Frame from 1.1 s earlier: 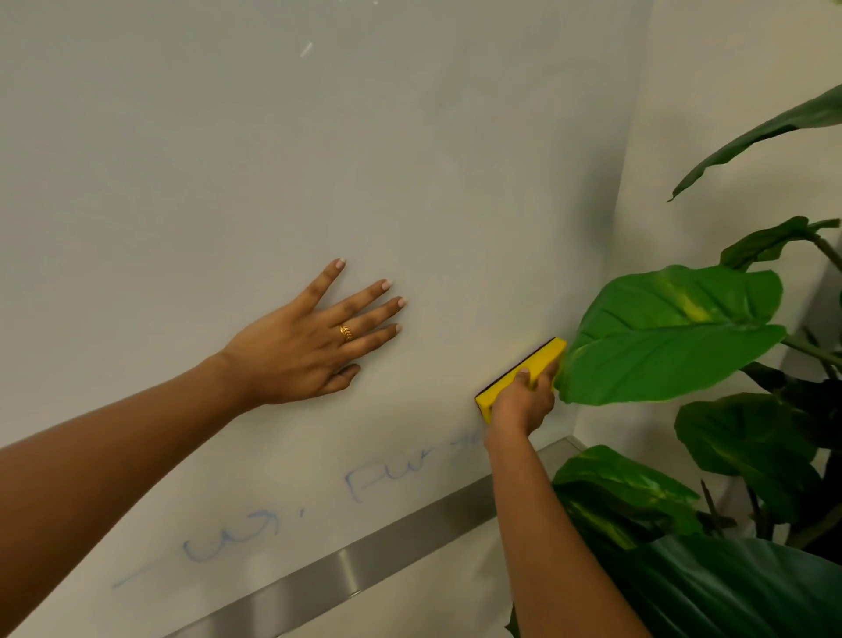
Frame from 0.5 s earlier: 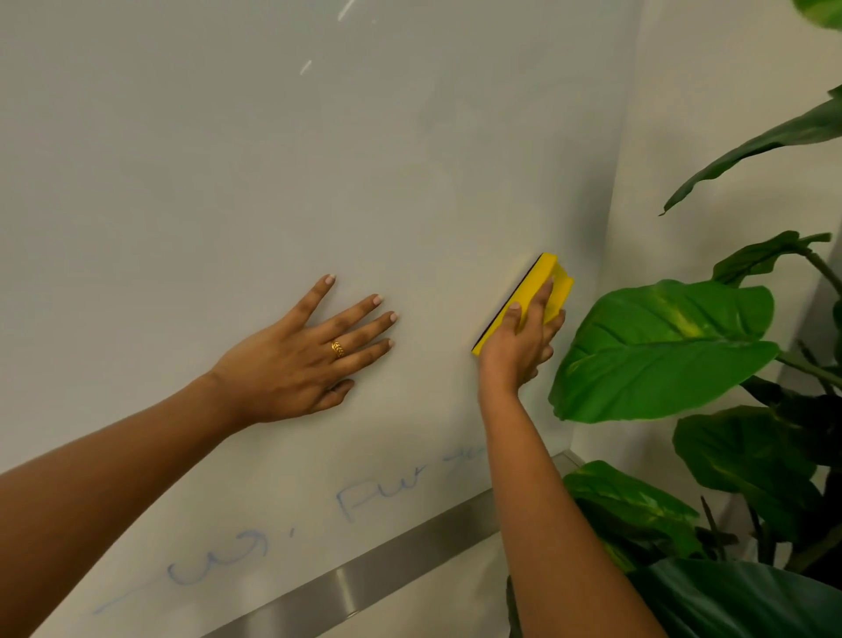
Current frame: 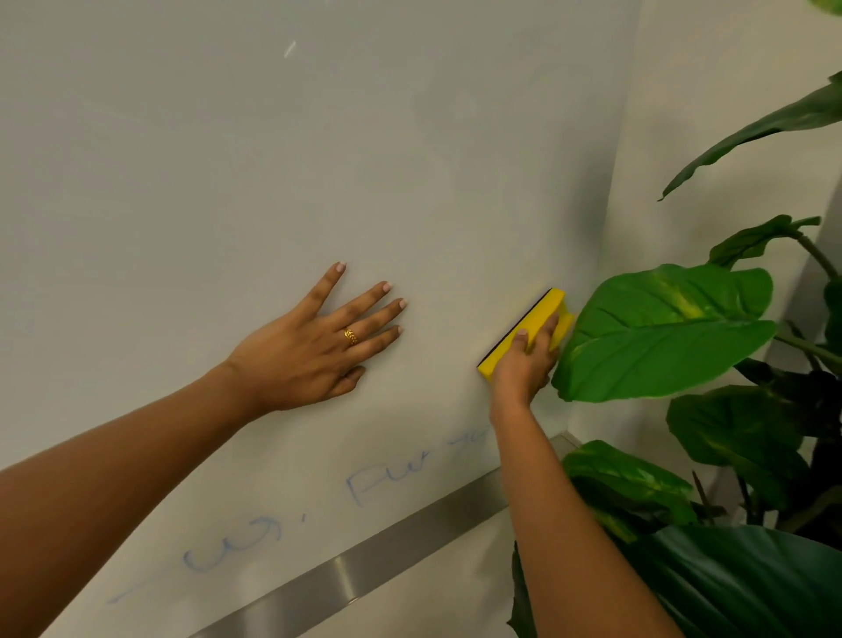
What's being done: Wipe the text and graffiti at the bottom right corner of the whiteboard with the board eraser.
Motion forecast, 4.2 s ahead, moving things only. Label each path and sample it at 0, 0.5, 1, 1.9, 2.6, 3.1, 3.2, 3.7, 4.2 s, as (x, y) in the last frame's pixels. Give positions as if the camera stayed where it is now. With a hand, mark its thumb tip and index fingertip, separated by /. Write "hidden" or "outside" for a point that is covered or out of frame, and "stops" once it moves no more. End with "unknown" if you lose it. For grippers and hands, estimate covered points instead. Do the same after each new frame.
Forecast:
yellow board eraser: (528, 335) (466, 377) (481, 453) (410, 483) (302, 488) (248, 561) (192, 571) (160, 583) (275, 570)
left hand: (367, 358)/(393, 309) (368, 359)/(395, 312) (371, 361)/(397, 312) (266, 424)/(310, 381) (108, 513)/(175, 460) outside/(75, 515) outside/(56, 524) outside outside
right hand: (527, 332)/(558, 317) (461, 384)/(496, 360) (476, 450)/(510, 438) (402, 483)/(442, 466) (283, 497)/(341, 471) (223, 559)/(289, 532) (157, 570)/(235, 538) (115, 603)/(191, 555) (251, 570)/(315, 544)

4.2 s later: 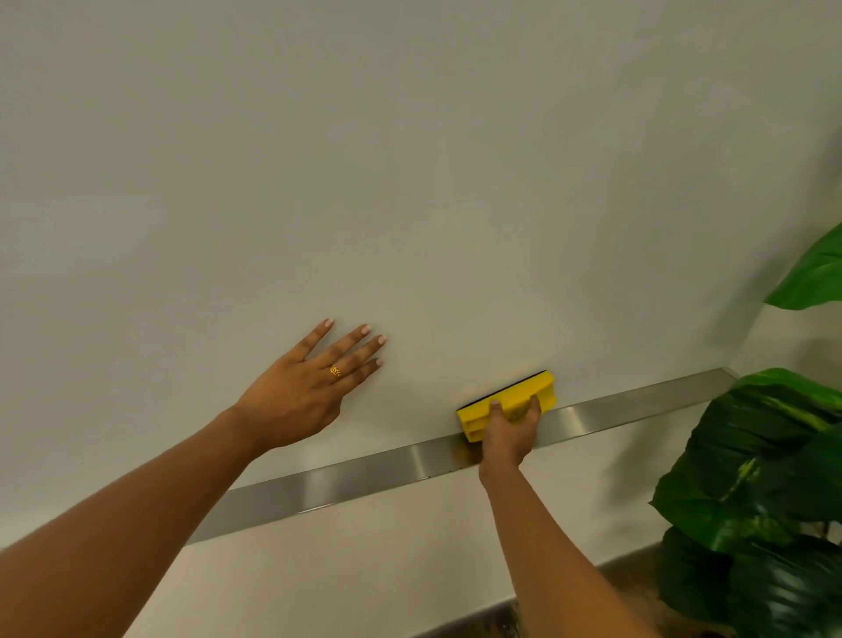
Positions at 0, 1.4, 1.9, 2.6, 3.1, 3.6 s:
yellow board eraser: (508, 405) (359, 435) (366, 465) (368, 469) (367, 469) (363, 474)
left hand: (344, 385)/(378, 350) (281, 492)/(282, 450) (324, 515)/(314, 465) (340, 520)/(325, 473) (345, 505)/(327, 464) (356, 510)/(327, 467)
right hand: (496, 400)/(534, 396) (376, 454)/(338, 435) (368, 476)/(337, 461) (371, 480)/(337, 441) (352, 502)/(361, 445) (365, 517)/(385, 444)

